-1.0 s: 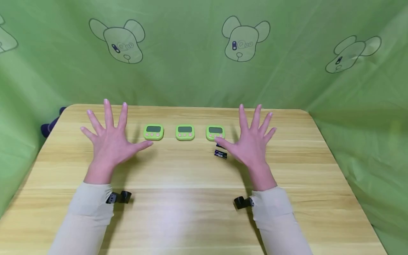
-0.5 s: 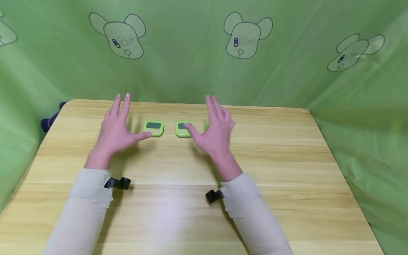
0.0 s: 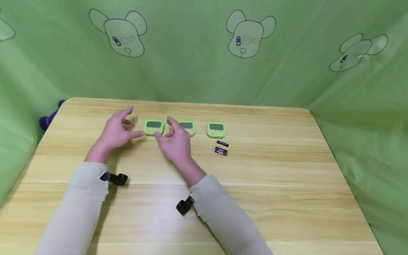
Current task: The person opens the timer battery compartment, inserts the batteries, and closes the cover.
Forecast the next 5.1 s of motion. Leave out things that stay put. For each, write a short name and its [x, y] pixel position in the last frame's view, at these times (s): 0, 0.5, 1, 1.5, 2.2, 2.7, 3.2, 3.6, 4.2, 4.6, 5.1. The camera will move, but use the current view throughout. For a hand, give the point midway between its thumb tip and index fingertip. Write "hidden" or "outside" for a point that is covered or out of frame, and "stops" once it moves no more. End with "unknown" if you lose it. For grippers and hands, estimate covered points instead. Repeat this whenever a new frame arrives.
green digital timer: [154, 127] [154, 127] [152, 128] [155, 134] [184, 142] [183, 145] stops
green battery cover: hidden hidden hidden hidden hidden [190, 145] [189, 147] [191, 145] [197, 150] [196, 154] [196, 154]
left hand: [149, 119] [158, 126] [158, 127] [161, 135] [188, 143] [188, 141] [187, 144] stops
right hand: [173, 124] [170, 130] [170, 130] [174, 135] [199, 148] [204, 147] [198, 144] [199, 144] [206, 152] [215, 150] [230, 154]

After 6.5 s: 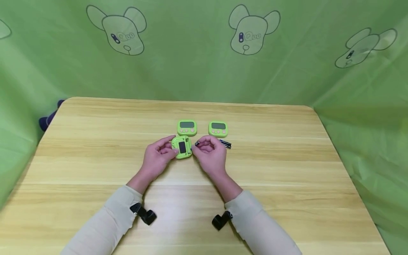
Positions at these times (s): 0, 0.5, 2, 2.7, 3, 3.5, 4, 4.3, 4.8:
green digital timer: [182, 147] [181, 147] [181, 147] [182, 148] [182, 148] [182, 149] [182, 149] [180, 145] [173, 139]
green battery cover: [198, 154] [198, 154] [198, 154] [199, 152] [194, 148] [189, 148] [189, 148] [187, 143] hidden
black AAA battery: [199, 144] [188, 146] [187, 145] [188, 147] [188, 148] hidden hidden hidden hidden
left hand: [187, 143] [187, 143] [186, 143] [187, 144] [187, 144] [188, 145] [187, 145] [184, 142] [176, 136]
right hand: [205, 145] [198, 147] [205, 147] [209, 150] [206, 147] [200, 146] [199, 147] [197, 147] [190, 143]

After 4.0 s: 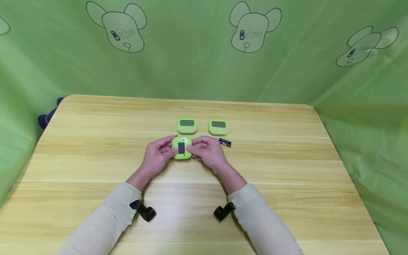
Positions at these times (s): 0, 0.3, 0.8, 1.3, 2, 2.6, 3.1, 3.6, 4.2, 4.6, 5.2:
green digital timer: [182, 147] [180, 143] [173, 137] [157, 127] stops
green digital timer: [187, 126] [187, 126] [187, 126] [187, 126] [187, 126] [187, 126] [187, 126] [186, 126] [183, 135] [186, 145] [183, 147]
left hand: [187, 143] [184, 141] [176, 134] [160, 128] [157, 126] [175, 138] [189, 130] [190, 128] [187, 136] [189, 141] [190, 142]
right hand: [199, 146] [197, 145] [190, 141] [174, 130] [171, 127] [186, 140] [203, 133] [203, 129] [201, 139] [203, 149] [199, 145]

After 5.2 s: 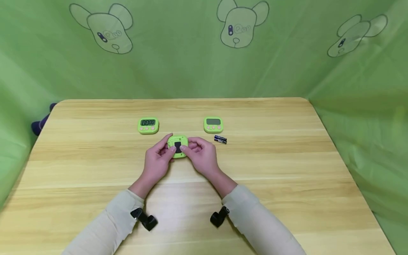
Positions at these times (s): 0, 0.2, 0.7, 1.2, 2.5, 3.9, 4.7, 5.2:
green battery cover: [185, 145] [185, 145] [186, 143] [192, 143] [195, 149] hidden hidden [194, 146]
black AAA battery: [221, 141] [221, 141] [221, 141] [221, 141] [218, 148] [182, 141] stops
right hand: [193, 144] [194, 144] [195, 141] [201, 144] [225, 148] [193, 147] [194, 143] [200, 144]

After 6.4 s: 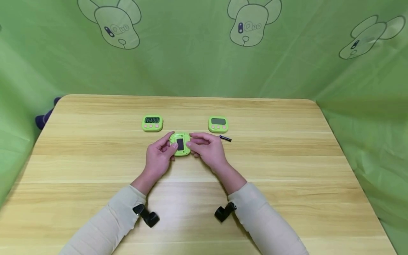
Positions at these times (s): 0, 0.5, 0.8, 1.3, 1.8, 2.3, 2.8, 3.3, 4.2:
green digital timer: [180, 144] [179, 143] [177, 140] [184, 132] [185, 124] stops
left hand: [186, 138] [186, 138] [183, 135] [188, 133] [188, 126] [189, 125] [188, 127] [206, 138] [222, 126]
right hand: [198, 140] [196, 141] [196, 141] [199, 137] [200, 127] [200, 125] [202, 130] [224, 136] [236, 126]

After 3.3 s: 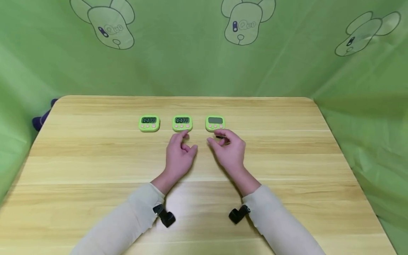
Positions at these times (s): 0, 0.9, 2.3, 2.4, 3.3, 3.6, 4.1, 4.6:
green digital timer: [215, 123] [216, 123] [204, 131] [201, 133] [195, 140] [194, 141] [194, 143] [195, 145]
left hand: [203, 138] [219, 126] [207, 133] [205, 134] [199, 137] [198, 139] stops
right hand: [221, 135] [233, 125] [223, 134] [219, 136] [211, 146] [212, 145] [212, 142] [211, 142]

